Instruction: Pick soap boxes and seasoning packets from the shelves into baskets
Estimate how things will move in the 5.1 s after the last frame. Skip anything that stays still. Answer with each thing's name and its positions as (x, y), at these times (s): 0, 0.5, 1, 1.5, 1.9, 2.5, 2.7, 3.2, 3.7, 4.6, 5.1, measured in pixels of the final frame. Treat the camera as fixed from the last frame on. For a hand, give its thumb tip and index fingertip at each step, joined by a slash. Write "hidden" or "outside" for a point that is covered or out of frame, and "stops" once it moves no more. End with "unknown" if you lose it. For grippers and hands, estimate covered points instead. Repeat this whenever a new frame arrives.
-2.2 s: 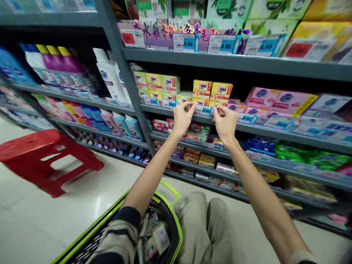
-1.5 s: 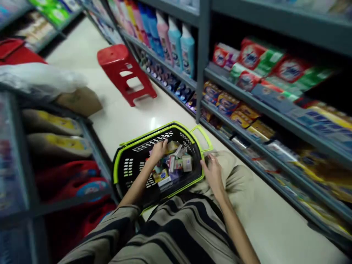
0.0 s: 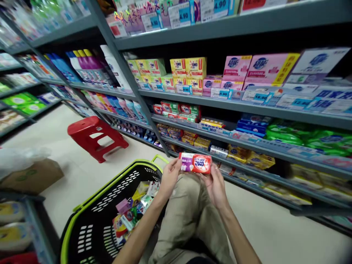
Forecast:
red and purple OMO soap pack: (195, 164) (235, 166) (262, 182) (247, 150) (238, 127) (250, 140) (254, 145) (257, 149) (251, 144) (251, 157) (259, 204)
left hand: (183, 160)/(186, 159) (251, 155)/(241, 153) (252, 177)/(248, 170) (235, 139)/(234, 133) (222, 126)/(223, 121) (234, 137)/(234, 128) (238, 140)/(239, 133) (241, 142)/(244, 135) (236, 139)/(239, 134) (237, 149)/(235, 153) (253, 196)/(247, 193)
right hand: (212, 167)/(207, 163) (232, 178)/(238, 166) (253, 181)/(259, 176) (258, 156)/(272, 151) (255, 134)/(261, 130) (265, 152)/(268, 146) (269, 156)/(272, 150) (268, 161)/(273, 155) unknown

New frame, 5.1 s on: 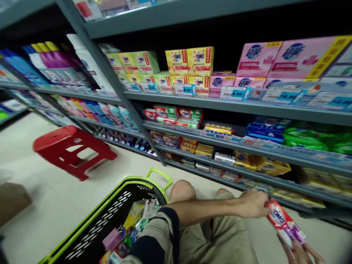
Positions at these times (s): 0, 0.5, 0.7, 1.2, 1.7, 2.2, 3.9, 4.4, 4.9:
red and purple OMO soap pack: (285, 224) (268, 201) (254, 181) (258, 196) (245, 178) (193, 125) (199, 162) (189, 161) (180, 170)
black shopping basket with lime rim: (110, 227) (110, 227) (110, 227) (110, 227) (110, 227) (110, 227) (99, 223) (93, 217) (81, 194)
left hand: (278, 215)/(267, 209) (255, 193)/(247, 192) (243, 176)/(240, 176) (245, 185)/(240, 182) (232, 173)/(227, 169) (181, 124)/(182, 122) outside/(78, 254) (47, 246)/(62, 241) unknown

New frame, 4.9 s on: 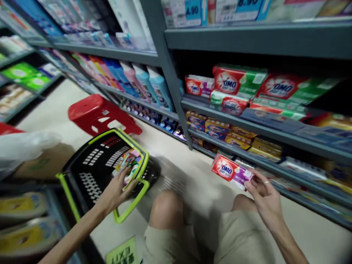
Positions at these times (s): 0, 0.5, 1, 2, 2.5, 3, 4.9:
red and purple OMO soap pack: (233, 172) (208, 105) (195, 67) (202, 86) (203, 85) (204, 86) (199, 86)
black shopping basket with lime rim: (119, 178) (106, 161) stops
right hand: (246, 183)/(250, 170) (207, 103)/(228, 90) (195, 57)/(206, 47) (195, 81)/(204, 88) (194, 86)/(206, 93) (195, 88)/(203, 84) (203, 151)/(207, 151)

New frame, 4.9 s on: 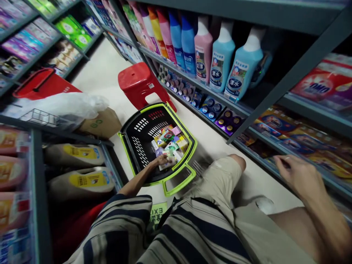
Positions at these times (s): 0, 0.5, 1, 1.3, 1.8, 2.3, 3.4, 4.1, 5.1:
cream and yellow soap pack: hidden (167, 147) (216, 157) (285, 171) outside hidden hidden hidden outside
right hand: (277, 161)/(278, 160) (276, 162)/(278, 161) (259, 160)/(253, 149) (303, 184)/(294, 165) unknown

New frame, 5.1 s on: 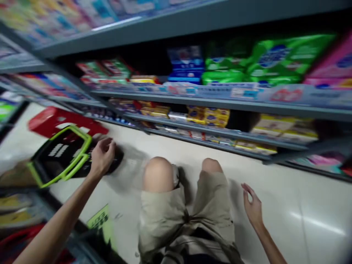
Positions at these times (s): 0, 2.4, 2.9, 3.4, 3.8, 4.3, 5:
red and green OMO soap pack: hidden (104, 178) (32, 177) (66, 123) (82, 104) outside (93, 72)
left hand: (126, 137)/(126, 131) (110, 174)/(109, 178) outside/(11, 162) (63, 147)/(86, 129) (61, 109)/(80, 102) outside/(12, 59) (87, 76)/(88, 71)

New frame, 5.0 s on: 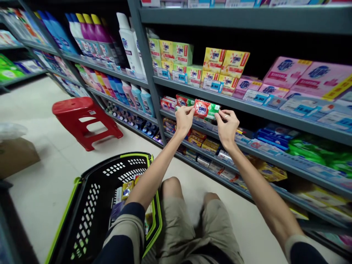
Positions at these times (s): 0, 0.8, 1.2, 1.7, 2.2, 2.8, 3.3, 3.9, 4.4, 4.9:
light green soap box: hidden hidden hidden hidden hidden (127, 217) (126, 227) (234, 220) (340, 249) (270, 225)
left hand: (195, 109)/(196, 106) (197, 113)/(197, 107) (199, 116)/(197, 106) (187, 121)/(187, 112) (156, 179)/(158, 174) (131, 227)/(130, 224) (138, 212)/(131, 209) (228, 231)/(240, 201) outside/(320, 233) (271, 228)/(254, 209)
right hand: (217, 114)/(217, 111) (214, 117)/(216, 114) (213, 117)/(216, 115) (215, 120)/(219, 114) (206, 131)/(207, 126) (184, 155)/(184, 144) (197, 222)/(197, 208) (251, 246)/(245, 195) (346, 263)/(338, 242) unknown

